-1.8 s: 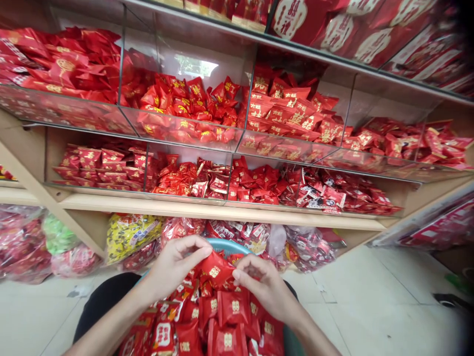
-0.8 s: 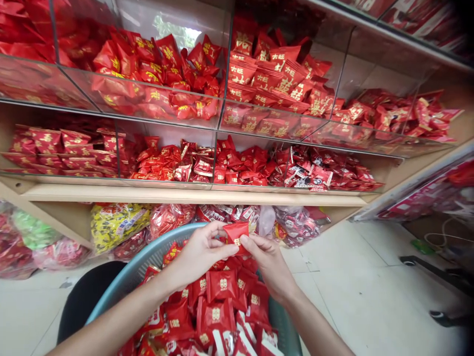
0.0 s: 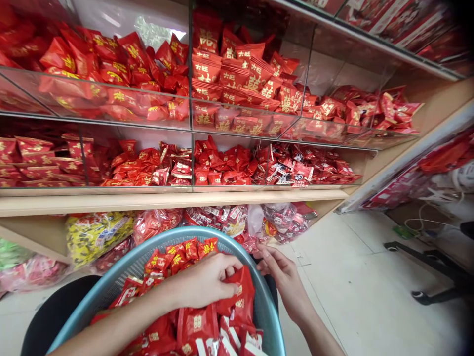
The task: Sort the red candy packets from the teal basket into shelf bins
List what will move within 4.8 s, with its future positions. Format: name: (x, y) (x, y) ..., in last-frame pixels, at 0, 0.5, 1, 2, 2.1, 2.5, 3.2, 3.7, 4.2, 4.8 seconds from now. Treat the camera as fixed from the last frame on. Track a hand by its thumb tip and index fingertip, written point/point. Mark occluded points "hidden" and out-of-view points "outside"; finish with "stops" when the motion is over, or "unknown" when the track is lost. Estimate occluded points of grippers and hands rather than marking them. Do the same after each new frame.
red candy packet with gold emblem: (240, 284) (191, 268) (167, 297) (170, 300) stops
red candy packet with gold emblem: hidden hidden hidden hidden hidden (227, 176) (214, 187) (181, 239) (184, 250) (186, 254)
left hand: (239, 289)/(248, 278) (190, 267)/(200, 259) (164, 297)/(172, 291) (149, 259)/(157, 259) (137, 249)/(145, 247) (131, 245)/(135, 251) (131, 235)/(140, 231) (161, 239)/(164, 241) (164, 245)/(165, 256) (165, 246)/(163, 259)
right hand: (265, 251)/(257, 247) (263, 259)/(258, 252) (258, 262)/(254, 255) (238, 183)/(232, 179) (236, 178)/(231, 176) (227, 173)/(227, 177) (225, 180)/(224, 182) (192, 233)/(193, 235) (194, 234)/(192, 240) (199, 238)/(197, 245)

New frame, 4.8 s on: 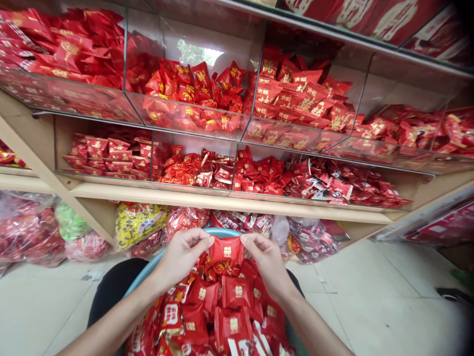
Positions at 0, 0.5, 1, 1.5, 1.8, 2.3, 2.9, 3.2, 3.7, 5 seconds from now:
red candy packet with gold emblem: (227, 251) (255, 275) (274, 296) (274, 304) (274, 304) (276, 306) (273, 300) stops
left hand: (215, 239)/(212, 251) (216, 246)/(216, 255) (144, 257)/(148, 256) (135, 265)/(140, 261) (135, 266)/(140, 262) (132, 268)/(138, 264) (150, 264)/(158, 255) (190, 239)/(192, 240) (203, 230)/(207, 235) (211, 230)/(213, 239)
right hand: (244, 238)/(239, 244) (270, 265)/(270, 278) (289, 284)/(290, 299) (285, 286)/(294, 306) (286, 290)/(286, 304) (288, 292)/(287, 305) (285, 274)/(289, 290) (281, 217)/(284, 230) (267, 169)/(268, 178) (217, 231)/(217, 235)

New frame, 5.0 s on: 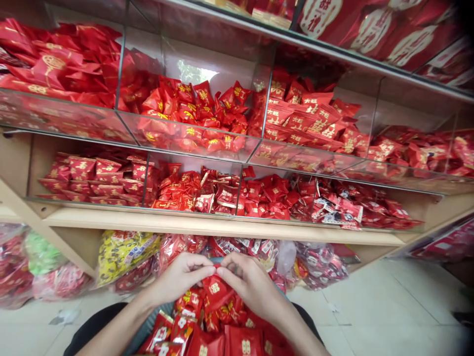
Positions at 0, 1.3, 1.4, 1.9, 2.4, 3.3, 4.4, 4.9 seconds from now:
red candy packet with gold emblem: (216, 291) (224, 268) (225, 266) (229, 264) (230, 266) (233, 267) (283, 312) (281, 312)
left hand: (215, 269)/(216, 278) (215, 262)/(216, 261) (216, 265)/(215, 269) (216, 264)/(214, 275) (215, 268)/(210, 281) (218, 272)/(213, 286) (215, 262)/(215, 274) (216, 262)/(215, 274)
right hand: (222, 271)/(222, 275) (237, 269)/(249, 285) (240, 266)/(251, 282) (240, 274)/(249, 286) (241, 275)/(251, 287) (237, 276)/(237, 259) (289, 312)/(283, 301) (285, 316)/(281, 306)

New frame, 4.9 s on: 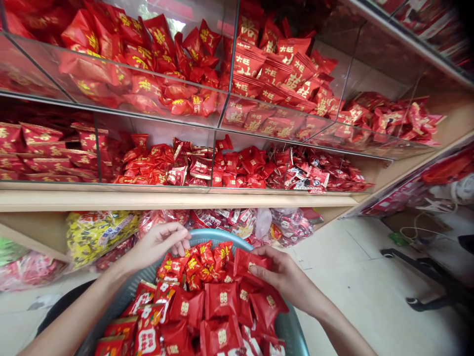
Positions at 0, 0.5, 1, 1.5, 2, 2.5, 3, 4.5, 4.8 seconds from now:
red candy packet with gold emblem: (250, 266) (244, 280) stops
left hand: (189, 233)/(190, 243) (189, 233)/(190, 244) (187, 232)/(187, 244) (180, 230)/(178, 237) (183, 239)/(180, 249) (183, 239)/(179, 249) (183, 240)/(180, 248) (181, 229)/(186, 231) (185, 231)/(187, 232)
right hand: (253, 268)/(251, 261) (246, 280)/(244, 269) (245, 284)/(240, 271) (243, 295)/(243, 267) (244, 259)/(251, 241) (236, 156)/(237, 156) (237, 155)/(234, 157) (198, 243)/(203, 259) (201, 241)/(205, 257)

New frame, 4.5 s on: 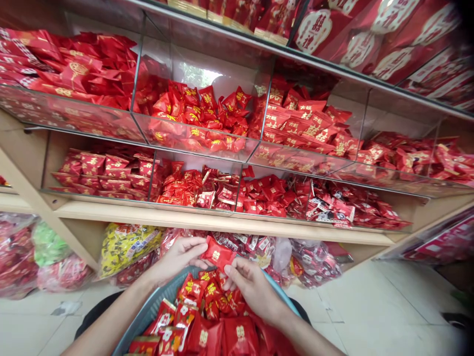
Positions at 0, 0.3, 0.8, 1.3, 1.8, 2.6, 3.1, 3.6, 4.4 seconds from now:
red candy packet with gold emblem: (218, 255) (221, 254) (222, 254) (222, 255) (223, 260) (222, 269) (242, 276) outside outside
left hand: (209, 249)/(213, 251) (212, 251)/(212, 252) (210, 253)/(213, 254) (210, 255)/(214, 251) (211, 256)/(212, 251) (212, 254)/(209, 260) (209, 248)/(207, 258) stops
right hand: (225, 265)/(227, 282) (227, 263)/(229, 281) (228, 264)/(230, 280) (228, 265)/(232, 282) (233, 269)/(239, 287) (237, 265)/(241, 275) (258, 275)/(262, 287) (274, 347)/outside outside/(285, 316)

